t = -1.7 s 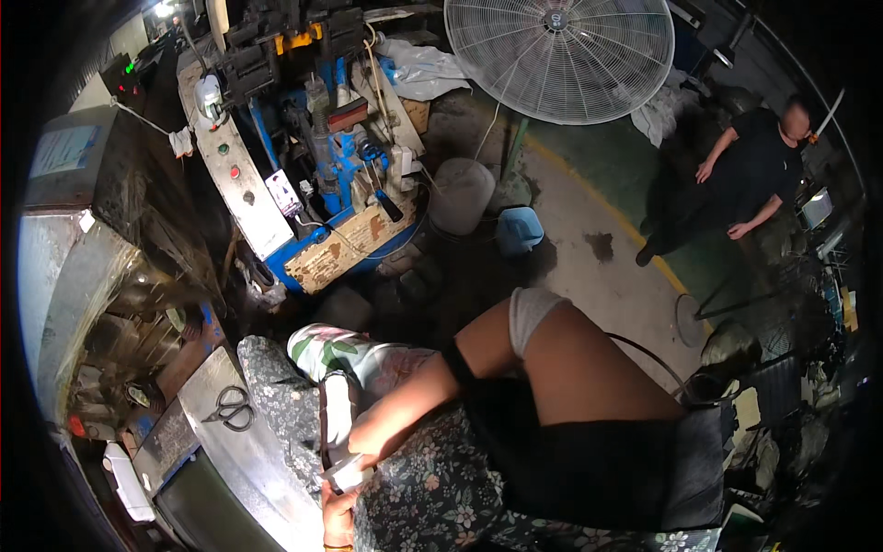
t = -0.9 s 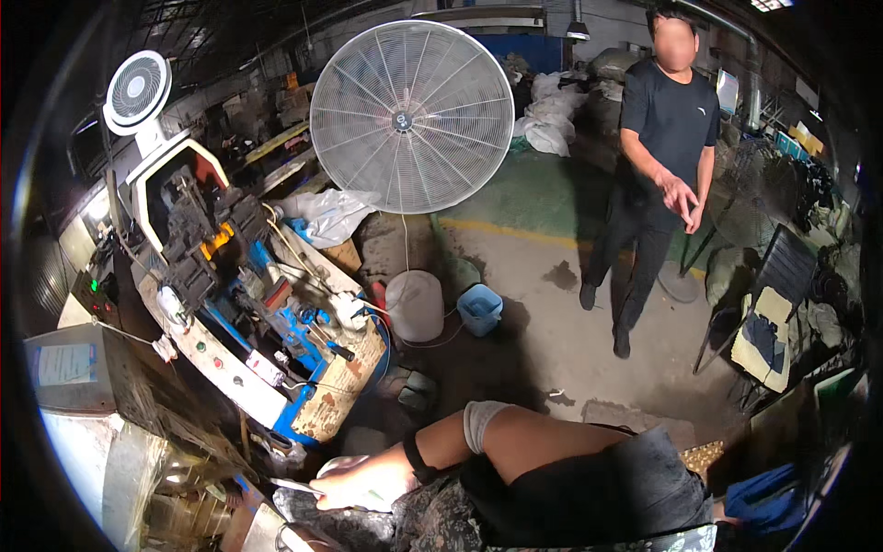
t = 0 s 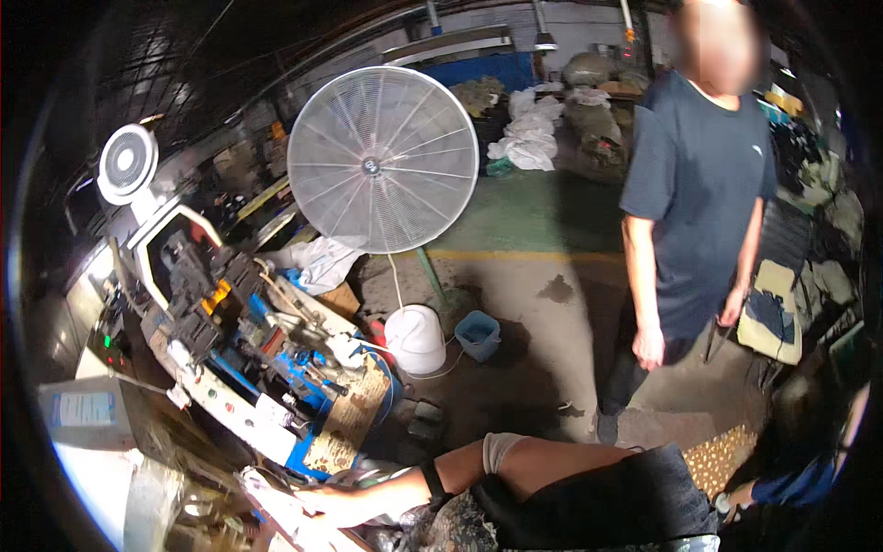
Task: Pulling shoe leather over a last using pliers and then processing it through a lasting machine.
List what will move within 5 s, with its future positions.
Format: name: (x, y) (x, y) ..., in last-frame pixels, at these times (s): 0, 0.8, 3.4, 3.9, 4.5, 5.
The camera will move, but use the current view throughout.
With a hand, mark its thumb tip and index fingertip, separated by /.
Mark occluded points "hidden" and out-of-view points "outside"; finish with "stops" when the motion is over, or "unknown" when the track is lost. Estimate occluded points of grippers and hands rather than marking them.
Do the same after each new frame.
brown leather shoe on a last: (279, 511) outside hidden hidden hidden hidden
brown leather shoe on a last: hidden hidden hidden hidden outside (322, 518)
left hand: (379, 505)/(332, 485) outside outside unknown
right hand: (305, 528)/(298, 512) outside unknown

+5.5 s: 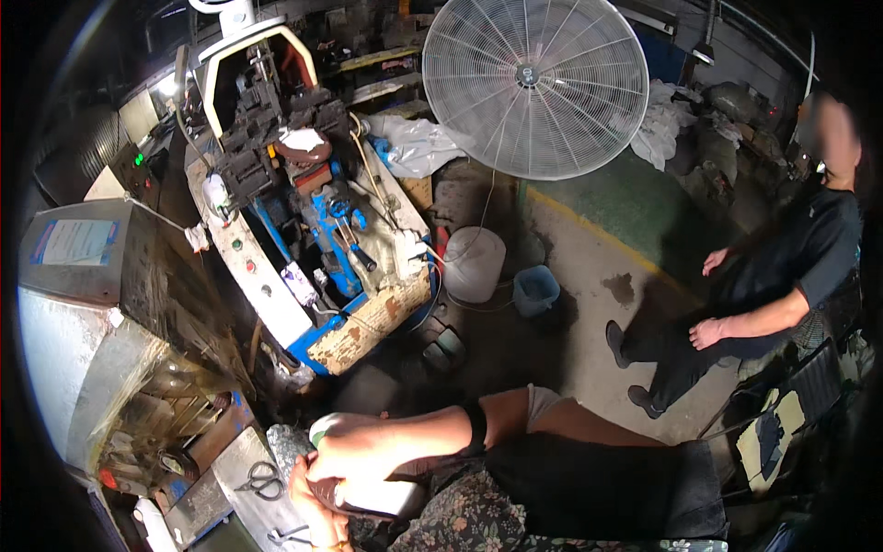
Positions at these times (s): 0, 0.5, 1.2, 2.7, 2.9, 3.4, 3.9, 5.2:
brown leather shoe on a last: (367, 494) (346, 500) (350, 499) (386, 523) (383, 522) (385, 513) (378, 511) (396, 504)
metal lasting pliers: (290, 535) (290, 535) (290, 535) (290, 535) (290, 535) (290, 535) (289, 483) (421, 474)
left hand: (294, 461)/(315, 458) (303, 495)/(283, 484) (314, 484)/(303, 476) (397, 506)/(395, 486) (395, 502)/(392, 483) (400, 498)/(387, 481) (390, 501)/(375, 484) (395, 481)/(396, 477)
right hand: (342, 494)/(336, 477) (330, 479)/(333, 476) (341, 489)/(343, 484) (381, 491)/(376, 490) (364, 487)/(363, 485) (314, 533)/(310, 517) (314, 492)/(320, 484) (451, 471)/(454, 450)

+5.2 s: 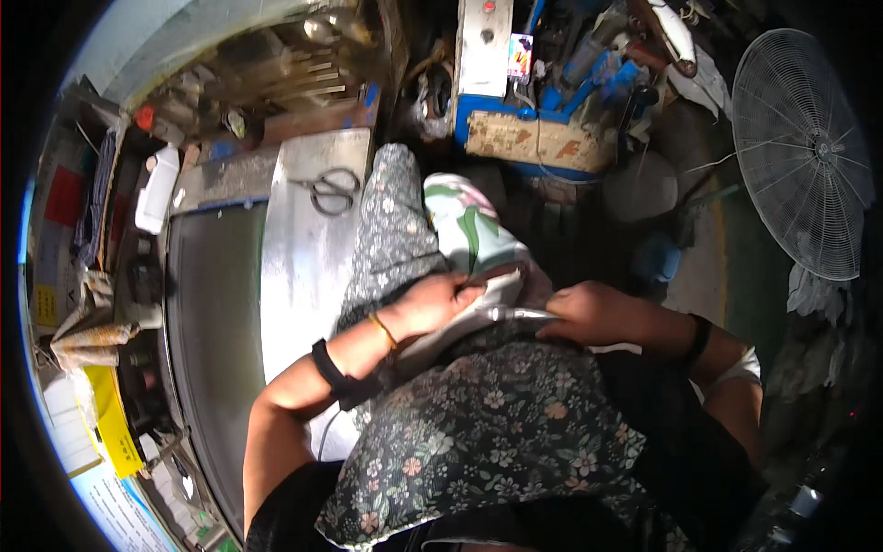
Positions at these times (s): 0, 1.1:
brown leather shoe on a last: (462, 317) (431, 313)
metal lasting pliers: (524, 316) (308, 283)
left hand: (482, 296)/(475, 289) (398, 385)/(383, 321)
right hand: (544, 337)/(559, 319) (347, 289)/(351, 273)

